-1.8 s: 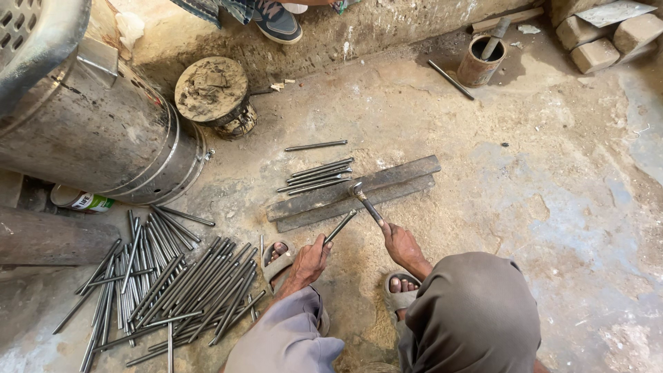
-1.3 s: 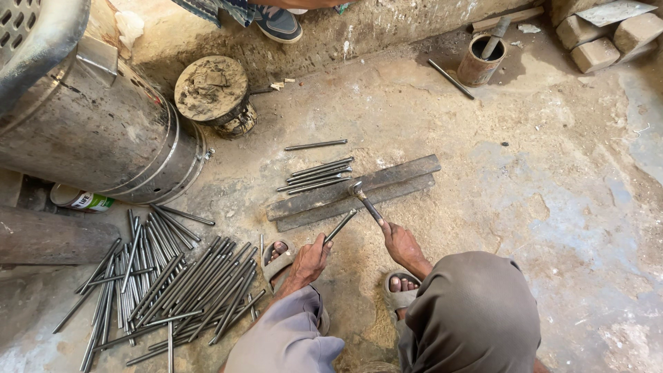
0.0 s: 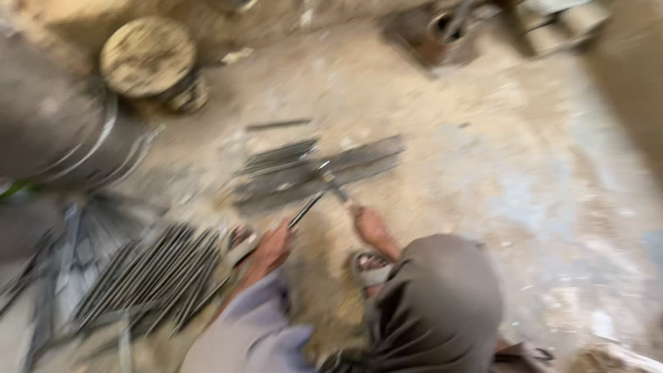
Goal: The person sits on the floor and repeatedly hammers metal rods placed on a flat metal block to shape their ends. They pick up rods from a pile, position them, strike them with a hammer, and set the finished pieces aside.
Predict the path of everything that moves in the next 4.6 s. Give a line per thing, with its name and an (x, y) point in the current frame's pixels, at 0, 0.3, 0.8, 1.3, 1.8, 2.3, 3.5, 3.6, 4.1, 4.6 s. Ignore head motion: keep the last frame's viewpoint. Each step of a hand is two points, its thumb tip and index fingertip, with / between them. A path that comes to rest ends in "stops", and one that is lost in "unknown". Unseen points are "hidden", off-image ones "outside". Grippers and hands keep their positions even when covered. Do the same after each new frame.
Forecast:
small hammer with dark handle: (342, 194) (341, 190) (340, 192) (339, 191) (339, 193) (339, 191) (339, 192) (338, 191) (341, 194) (362, 188)
steel rod with flattened tip: (301, 213) (306, 209) (303, 212) (304, 211) (304, 214) (303, 211) (304, 211) (304, 210) (302, 214) (300, 196)
left hand: (296, 230)/(292, 223) (298, 226)/(293, 220) (296, 227)/(291, 221) (296, 225)/(290, 223) (296, 225)/(291, 219) (296, 226)/(291, 222) (296, 226)/(291, 225) (296, 226)/(291, 225) (294, 231)/(294, 227) (292, 211)/(282, 210)
right hand: (350, 204)/(352, 212) (351, 201)/(356, 210) (351, 203)/(355, 212) (351, 202)/(356, 213) (351, 205)/(354, 211) (349, 202)/(355, 212) (349, 203)/(355, 215) (349, 203)/(355, 215) (349, 201)/(353, 211) (371, 202)/(372, 215)

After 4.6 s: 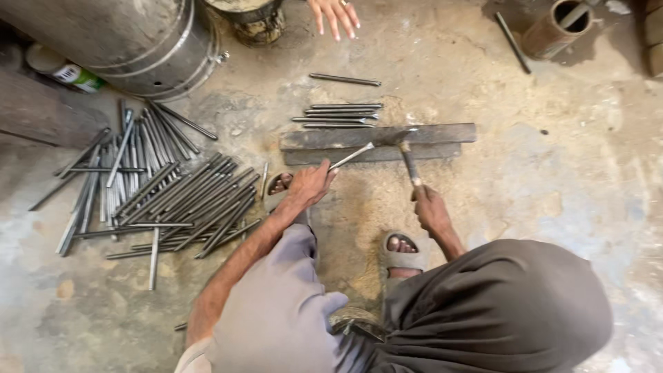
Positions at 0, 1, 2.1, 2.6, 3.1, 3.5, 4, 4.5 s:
small hammer with dark handle: (412, 169) (398, 162) (404, 154) (395, 153) (408, 163) (412, 170) (404, 162) (412, 153)
steel rod with flattened tip: (346, 160) (346, 147) (348, 149) (351, 150) (349, 179) (330, 197) (353, 153) (353, 153)
left hand: (335, 172)/(324, 169) (337, 153)/(326, 150) (334, 154)/(324, 154) (343, 152)/(330, 152) (336, 181)/(331, 176) (332, 191)/(329, 188) (342, 162)/(330, 160) (343, 161)/(329, 164)
right hand: (418, 185)/(414, 199) (405, 180)/(406, 195) (411, 173)/(413, 188) (406, 175)/(407, 184) (415, 181)/(416, 191) (417, 186)/(418, 203) (412, 179)/(414, 188) (420, 177)/(418, 185)

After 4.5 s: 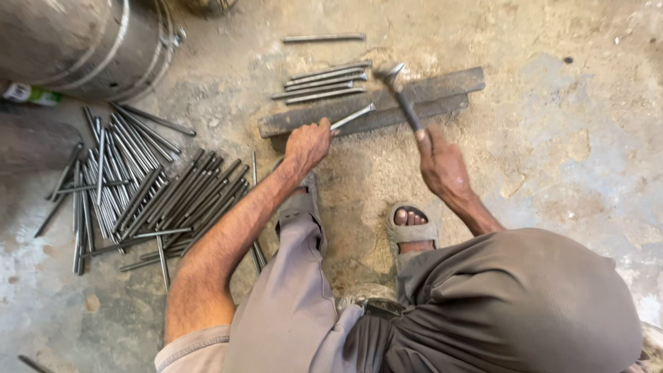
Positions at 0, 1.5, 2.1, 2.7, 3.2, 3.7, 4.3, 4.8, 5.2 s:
small hammer with dark handle: (409, 112) (396, 131) (397, 125) (404, 115) (405, 123) (403, 122) (388, 124) (393, 120) (420, 121)
steel rod with flattened tip: (345, 120) (341, 144) (340, 115) (342, 115) (339, 146) (338, 148) (336, 121) (338, 123) (331, 167)
left hand: (336, 131)/(321, 137) (336, 151)/(327, 151) (328, 125)/(315, 128) (335, 124)/(319, 125) (330, 152)/(322, 146) (329, 156)/(320, 155) (329, 133)/(316, 135) (332, 133)/(317, 135) (333, 169)/(325, 166)
right hand: (421, 140)/(421, 146) (407, 151)/(409, 160) (406, 142)/(412, 153) (414, 140)/(417, 154) (414, 140)/(417, 148) (413, 142)/(416, 152) (398, 140)/(403, 148) (404, 136)/(409, 150) (427, 140)/(432, 149)

